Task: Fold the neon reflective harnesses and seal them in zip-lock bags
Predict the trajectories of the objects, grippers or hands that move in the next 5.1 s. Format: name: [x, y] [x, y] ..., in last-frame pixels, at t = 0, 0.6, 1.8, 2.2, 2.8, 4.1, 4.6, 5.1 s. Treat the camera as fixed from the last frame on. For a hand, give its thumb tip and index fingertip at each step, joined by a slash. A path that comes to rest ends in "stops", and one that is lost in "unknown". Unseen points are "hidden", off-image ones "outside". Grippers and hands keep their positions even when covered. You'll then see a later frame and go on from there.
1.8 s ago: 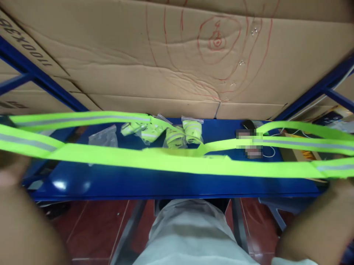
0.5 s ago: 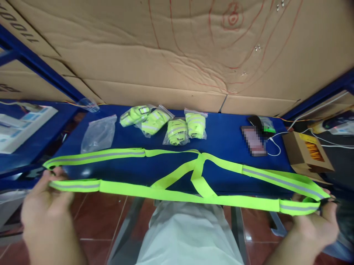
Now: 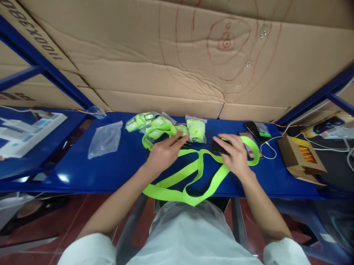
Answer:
neon reflective harness with black buckle: [192, 168] [191, 159] [191, 161] [201, 138] [201, 134] [203, 138] stops
left hand: [176, 144]/[188, 137] [184, 143]/[194, 131] [183, 147]/[187, 141] [205, 112]/[205, 101] [201, 104]/[198, 86] [206, 128]/[209, 114] [210, 129]/[213, 127] [204, 107]/[207, 114]
right hand: [222, 149]/[213, 139] [206, 147]/[199, 137] [205, 151]/[202, 139] [218, 103]/[217, 98] [209, 110]/[206, 106] [218, 114]/[218, 113] [216, 114]/[218, 125] [210, 113]/[208, 121]

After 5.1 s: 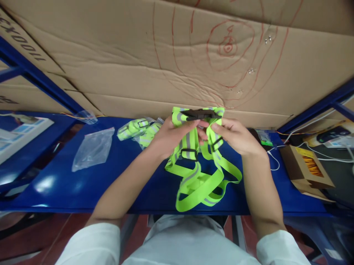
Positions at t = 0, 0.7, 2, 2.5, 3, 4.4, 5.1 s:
neon reflective harness with black buckle: [202, 153] [199, 155] [205, 154] [200, 154] [198, 160] [203, 151] [206, 151]
left hand: [204, 120]/[207, 126] [205, 126]/[209, 131] [217, 163]/[221, 161] [214, 157]/[213, 154] [211, 156]/[207, 155] [216, 163]/[219, 157] [213, 137]/[207, 142]
right hand: [210, 126]/[207, 133] [204, 128]/[208, 105] [220, 119]/[215, 125] [212, 121]/[206, 119] [192, 138]/[191, 129] [202, 132]/[205, 121] [209, 134]/[211, 118]

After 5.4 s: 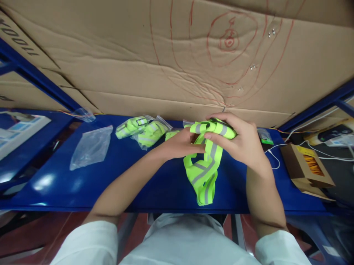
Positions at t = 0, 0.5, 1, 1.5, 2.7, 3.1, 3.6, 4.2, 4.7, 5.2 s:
neon reflective harness with black buckle: [209, 151] [208, 142] [207, 148] [201, 147] [213, 137] [218, 140] [207, 141] [200, 146] [209, 139] [203, 137]
left hand: [210, 151]/[214, 141] [196, 147]/[200, 136] [220, 164]/[219, 163] [212, 163]/[214, 165] [216, 152]/[216, 142] [217, 164]/[220, 152] [207, 160]/[209, 149] [209, 155]/[206, 147] [220, 157]/[219, 144] [202, 151]/[206, 142]
right hand: [204, 136]/[205, 120] [218, 121]/[220, 117] [209, 131]/[210, 119] [204, 121]/[201, 119] [215, 120]/[216, 121] [222, 117]/[222, 123] [213, 115]/[213, 116] [193, 143]/[195, 121] [205, 122]/[208, 115] [206, 122]/[202, 122]

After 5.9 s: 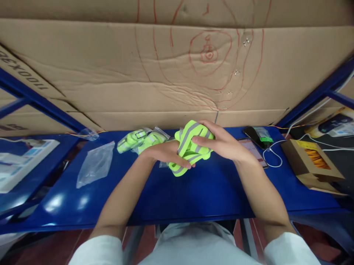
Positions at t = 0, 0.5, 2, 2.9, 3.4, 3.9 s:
neon reflective harness with black buckle: [192, 146] [192, 147] [192, 135] [192, 134] [202, 131] [210, 149]
clear zip-lock bag: [96, 163] [96, 163] [96, 163] [96, 163] [96, 163] [97, 171]
left hand: [193, 169]/[196, 164] [193, 171]/[197, 166] [201, 154]/[201, 131] [197, 147]/[201, 125] [159, 153]/[164, 134] [110, 172]/[96, 162]
right hand: [190, 139]/[189, 129] [193, 126]/[192, 129] [196, 129]/[188, 126] [189, 151]/[188, 126] [194, 144]/[199, 121] [206, 151]/[208, 146]

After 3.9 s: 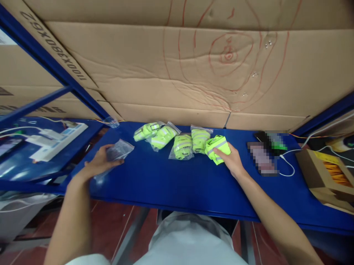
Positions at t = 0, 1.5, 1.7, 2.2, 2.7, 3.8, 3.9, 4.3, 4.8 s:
neon reflective harness with black buckle: [217, 149] [211, 172] [213, 175] [212, 177] [215, 171] [207, 166] [208, 165] [206, 165] [205, 164]
clear zip-lock bag: [115, 155] [182, 160] [182, 162] [183, 163] [184, 162] [181, 160] stops
left hand: [126, 158]/[115, 147] [201, 187]/[204, 156] [202, 189]/[205, 155] [200, 189]/[210, 162] [202, 182]/[211, 160] [200, 180]/[206, 152] [200, 178]/[206, 153] [201, 176]/[205, 152] [202, 175]/[206, 153]
right hand: [213, 149]/[216, 146] [206, 174]/[206, 170] [208, 177]/[208, 175] [206, 175]/[208, 173] [211, 165]/[211, 165] [203, 164]/[205, 153] [203, 164]/[205, 152] [209, 164]/[201, 161] [205, 167]/[201, 162]

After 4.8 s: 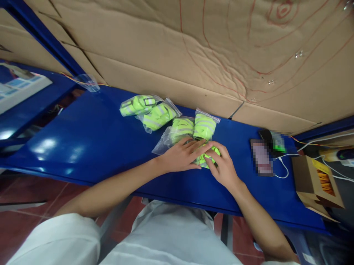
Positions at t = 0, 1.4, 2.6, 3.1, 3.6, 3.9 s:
neon reflective harness with black buckle: [206, 157] [201, 162] [209, 158] [203, 165] [201, 155] [197, 167]
clear zip-lock bag: [180, 149] [182, 153] [190, 154] [192, 167] [194, 157] [192, 168]
left hand: [201, 167]/[210, 145] [200, 172]/[209, 146] [201, 176]/[205, 148] [206, 175]/[201, 163] [205, 150]/[204, 146] [205, 162]/[206, 148]
right hand: [206, 160]/[202, 154] [204, 161]/[199, 156] [208, 160]/[211, 147] [204, 164]/[207, 158] [216, 159]/[213, 144] [205, 167]/[208, 158]

